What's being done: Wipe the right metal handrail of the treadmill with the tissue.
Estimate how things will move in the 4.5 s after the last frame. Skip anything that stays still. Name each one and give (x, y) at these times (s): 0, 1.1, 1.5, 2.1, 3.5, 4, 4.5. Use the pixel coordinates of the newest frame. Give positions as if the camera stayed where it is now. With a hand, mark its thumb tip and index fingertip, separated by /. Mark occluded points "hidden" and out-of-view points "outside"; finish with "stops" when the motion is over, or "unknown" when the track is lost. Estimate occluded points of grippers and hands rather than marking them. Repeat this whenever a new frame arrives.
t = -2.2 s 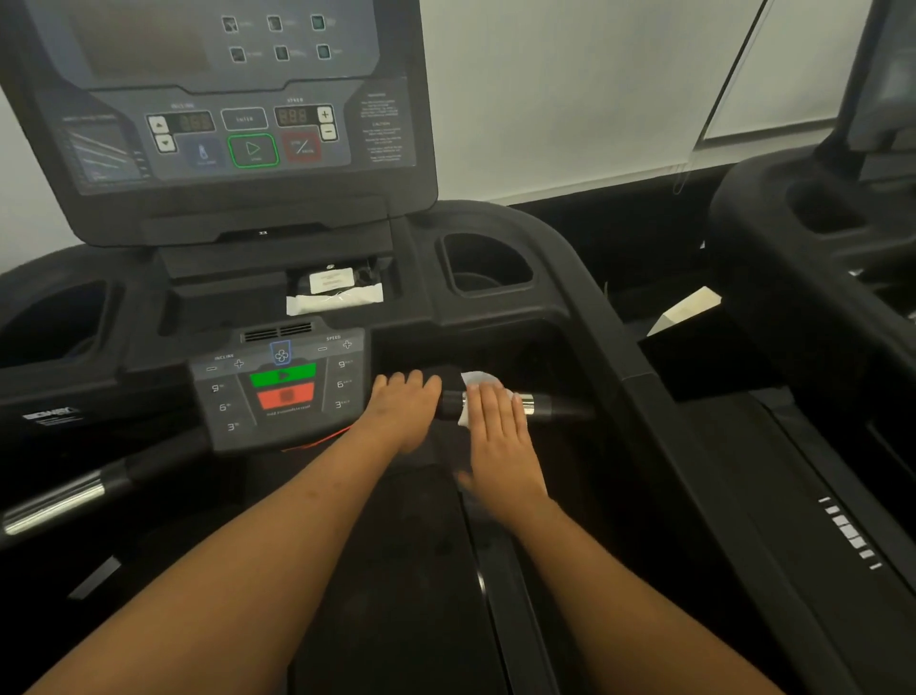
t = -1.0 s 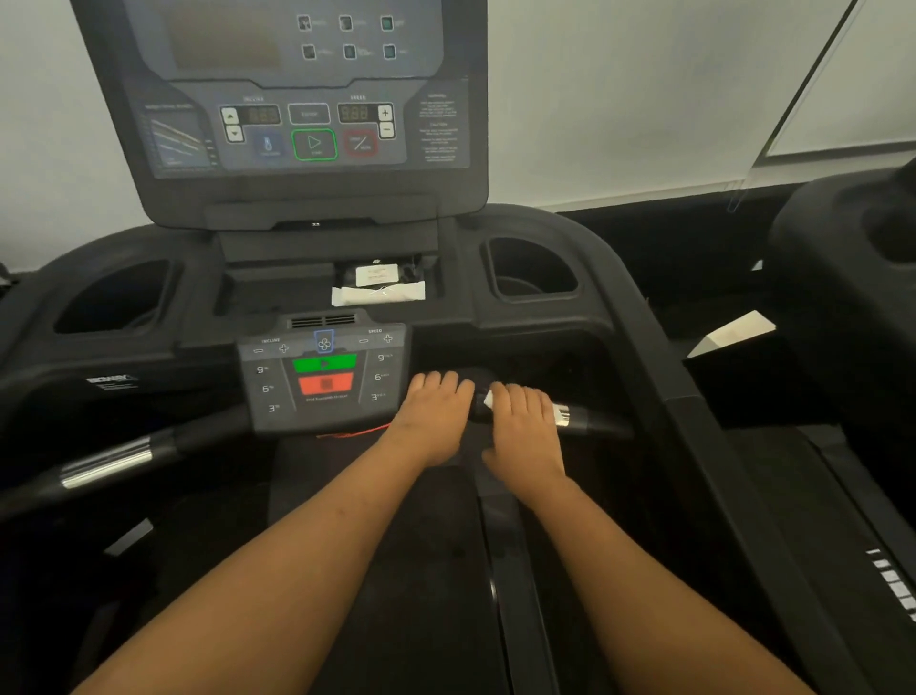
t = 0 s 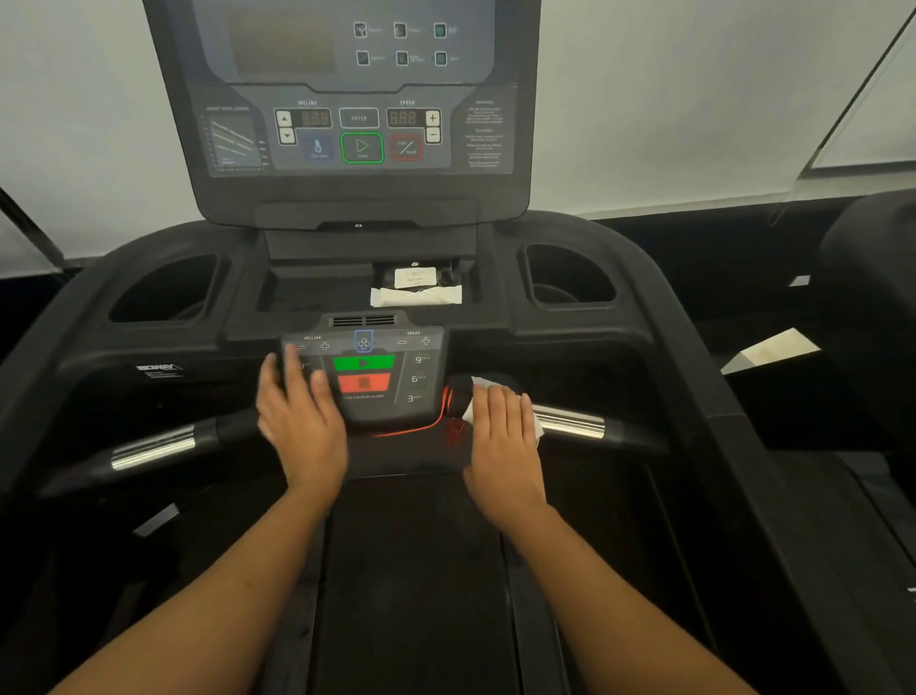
white tissue: (490, 390) (512, 408) (462, 391) (526, 405) (465, 388) (552, 407) (518, 407)
left hand: (314, 376)/(280, 353) (280, 367)/(286, 365) stops
right hand: (475, 459)/(484, 391) (443, 448)/(456, 388) (454, 435)/(470, 395) (525, 451)/(534, 402) (467, 419)/(473, 387) (555, 453)/(562, 402) (523, 453)/(530, 397)

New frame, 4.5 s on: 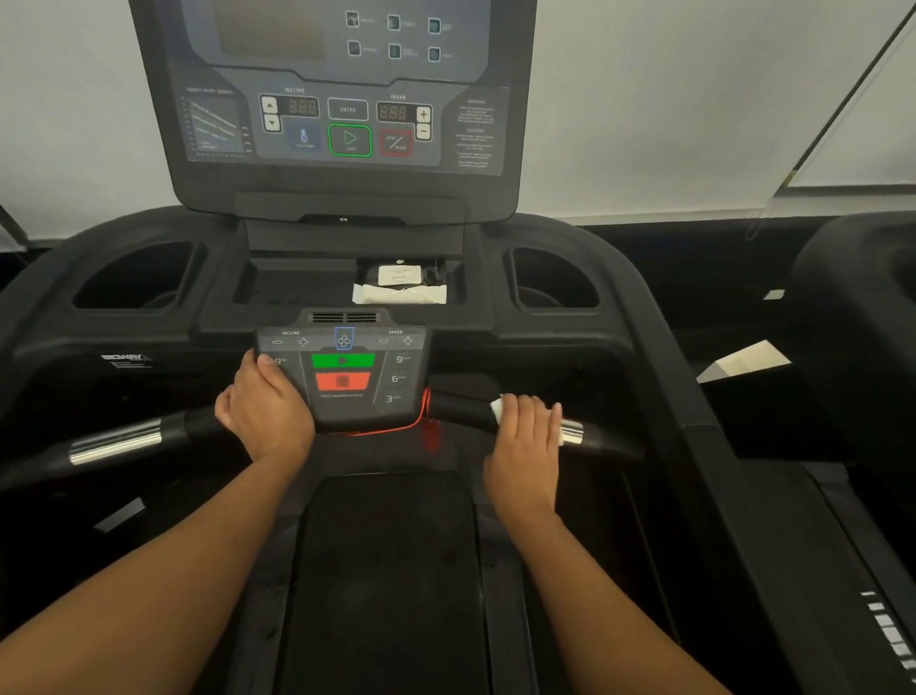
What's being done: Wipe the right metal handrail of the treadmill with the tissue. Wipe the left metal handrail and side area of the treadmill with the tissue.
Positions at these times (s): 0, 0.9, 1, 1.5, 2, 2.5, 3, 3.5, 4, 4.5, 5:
white tissue: (498, 410) (431, 398) (450, 382) (392, 379) (191, 423) (199, 421) (202, 418) (196, 414) (190, 406) (190, 412) (183, 423)
left hand: (257, 360)/(264, 360) (253, 362)/(272, 356) (249, 364)/(263, 353) (246, 409)/(258, 376) (149, 436)/(165, 413) (148, 438)/(165, 416) (151, 438)/(165, 412) (146, 435)/(163, 411) stops
right hand: (501, 456)/(510, 400) (436, 431)/(442, 380) (434, 432)/(438, 378) (368, 404)/(381, 355) (216, 432)/(200, 379) (228, 450)/(219, 398) (231, 454)/(222, 402) (227, 444)/(218, 408) (217, 432)/(207, 404) (215, 453)/(209, 412) (208, 466)/(201, 405)

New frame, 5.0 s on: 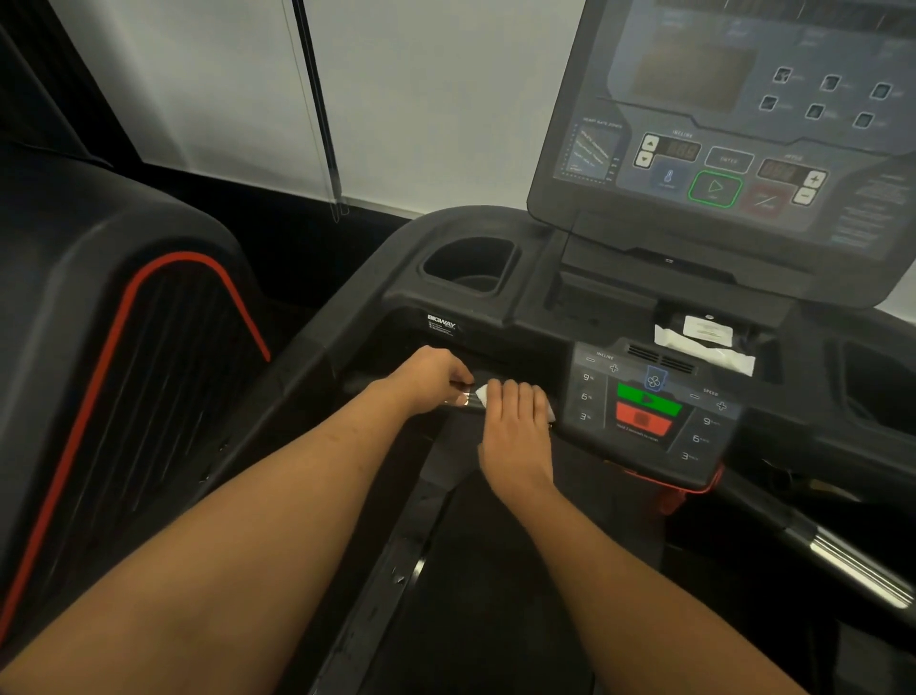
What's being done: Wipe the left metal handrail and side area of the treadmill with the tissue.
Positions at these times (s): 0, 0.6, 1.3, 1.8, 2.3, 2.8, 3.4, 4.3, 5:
white tissue: (484, 396) (533, 400) (524, 401) (517, 396) (497, 396) (453, 374) (438, 376) (398, 373) (387, 367)
left hand: (461, 397)/(472, 374) (463, 397)/(470, 386) (408, 365)/(426, 357) (390, 397)/(403, 387) (389, 398)/(402, 388) (389, 398)/(402, 389) (390, 398)/(406, 382) (383, 383)/(393, 342) (317, 341)/(312, 322)
right hand: (489, 440)/(501, 386) (479, 428)/(485, 384) (477, 446)/(484, 383) (461, 425)/(468, 386) (447, 427)/(452, 379) (443, 436)/(438, 374) (416, 417)/(420, 369) (400, 412)/(405, 368) (384, 427)/(373, 367)

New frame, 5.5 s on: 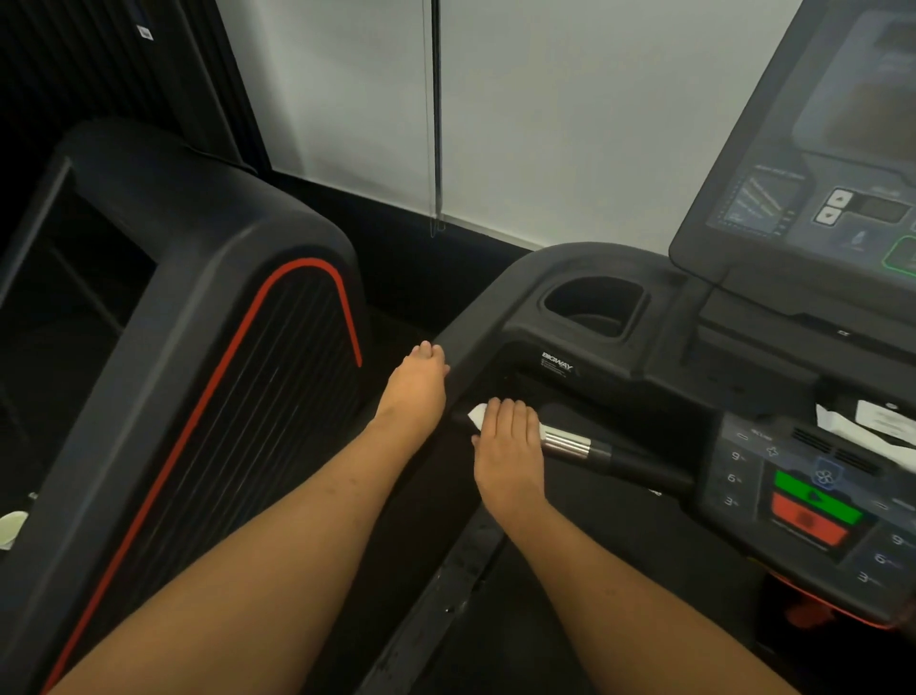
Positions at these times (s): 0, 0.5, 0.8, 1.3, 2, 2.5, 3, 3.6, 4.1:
white tissue: (479, 414) (476, 398) (458, 411) (461, 411) (368, 408) (369, 400) (376, 396) (389, 383) (398, 420)
left hand: (437, 363)/(430, 339) (437, 370)/(433, 335) (438, 367)/(432, 335) (439, 363)/(434, 344) (296, 467)/(307, 466) (281, 489)/(293, 474) (282, 489)/(293, 472) (284, 486)/(294, 468) (320, 436)/(339, 420)
right hand: (479, 438)/(500, 403) (477, 458)/(477, 398) (469, 447)/(478, 393) (471, 424)/(470, 398) (380, 439)/(367, 393) (369, 431)/(372, 393) (381, 427)/(383, 387) (391, 414)/(394, 372) (418, 423)/(431, 407)

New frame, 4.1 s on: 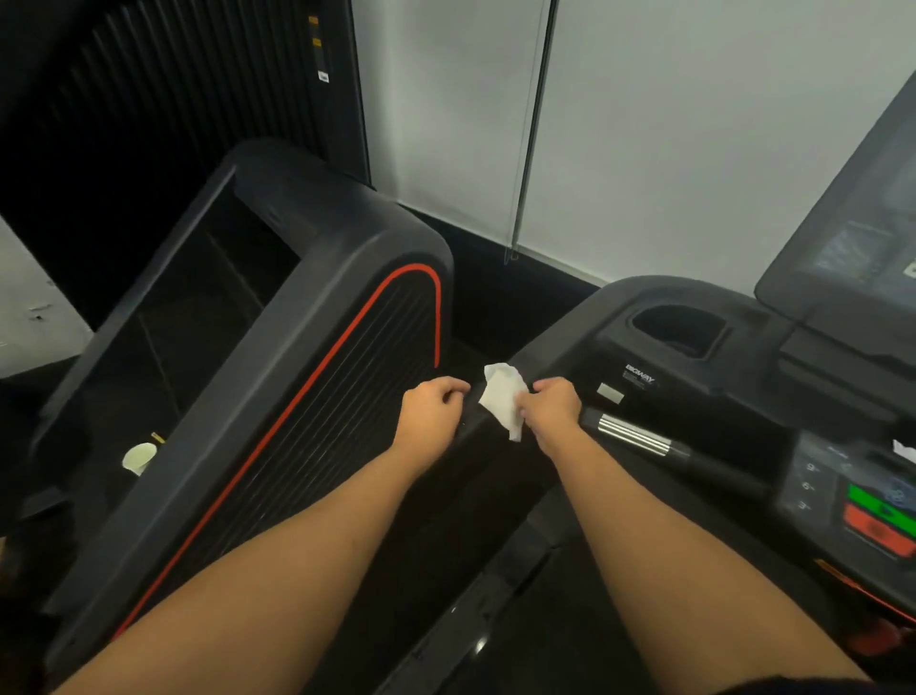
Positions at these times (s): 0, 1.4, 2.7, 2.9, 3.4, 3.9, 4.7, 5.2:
white tissue: (504, 397) (515, 378) (524, 405) (528, 403) (520, 382) (538, 396) (549, 390) (556, 376)
left hand: (454, 392)/(466, 384) (492, 325)/(506, 333) (534, 367)/(540, 380) (528, 368)/(531, 369) (535, 376)/(527, 343) (504, 372)/(484, 327) (574, 360)/(573, 378) (543, 377)/(553, 379)
right hand: (522, 401)/(532, 391) (542, 345)/(529, 354) (593, 379)/(531, 431) (584, 388)/(526, 418) (553, 386)/(575, 379) (595, 389)/(592, 376) (564, 361)/(565, 370) (558, 388)/(552, 389)

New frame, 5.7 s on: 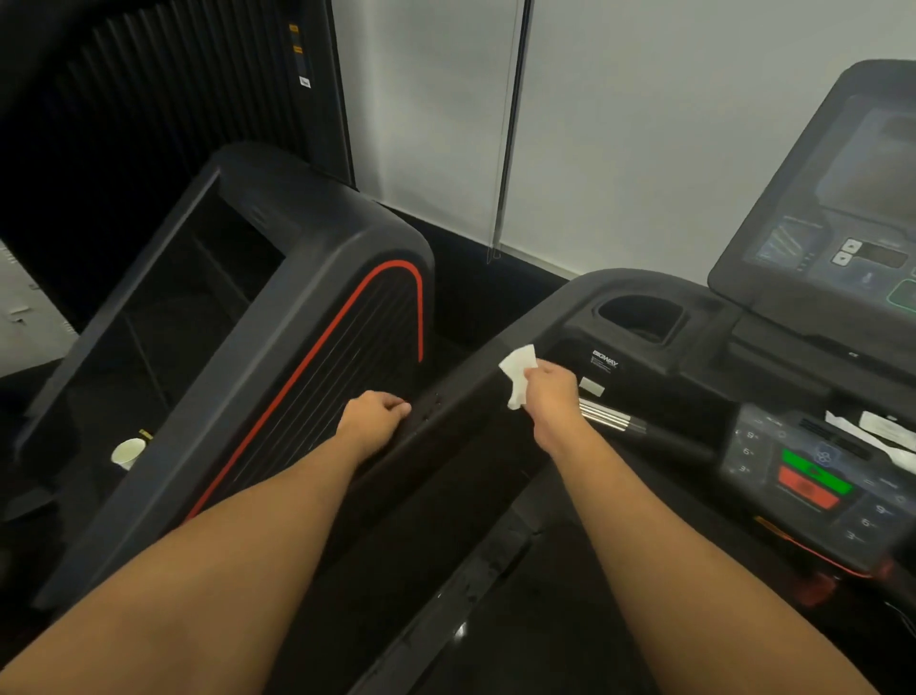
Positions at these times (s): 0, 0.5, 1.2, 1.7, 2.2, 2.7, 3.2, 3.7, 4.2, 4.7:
white tissue: (518, 371) (459, 375) (480, 357) (475, 356) (464, 363) (448, 371) (447, 373) (452, 370) (445, 377) (444, 377)
left hand: (407, 405)/(409, 404) (397, 403)/(401, 406) (400, 403)/(402, 403) (400, 401)/(403, 402) (401, 402)/(403, 402) (384, 403)/(396, 399) (358, 398)/(373, 396) (328, 398)/(348, 390) (353, 438)/(345, 461) (343, 451)/(343, 460)
right hand: (533, 375)/(531, 364) (456, 394)/(454, 366) (494, 373)/(478, 351) (476, 367)/(491, 356) (473, 376)/(473, 358) (455, 381)/(454, 377) (456, 377)/(459, 374) (461, 377)/(467, 372) (455, 388)/(464, 372) (450, 381)/(459, 373)

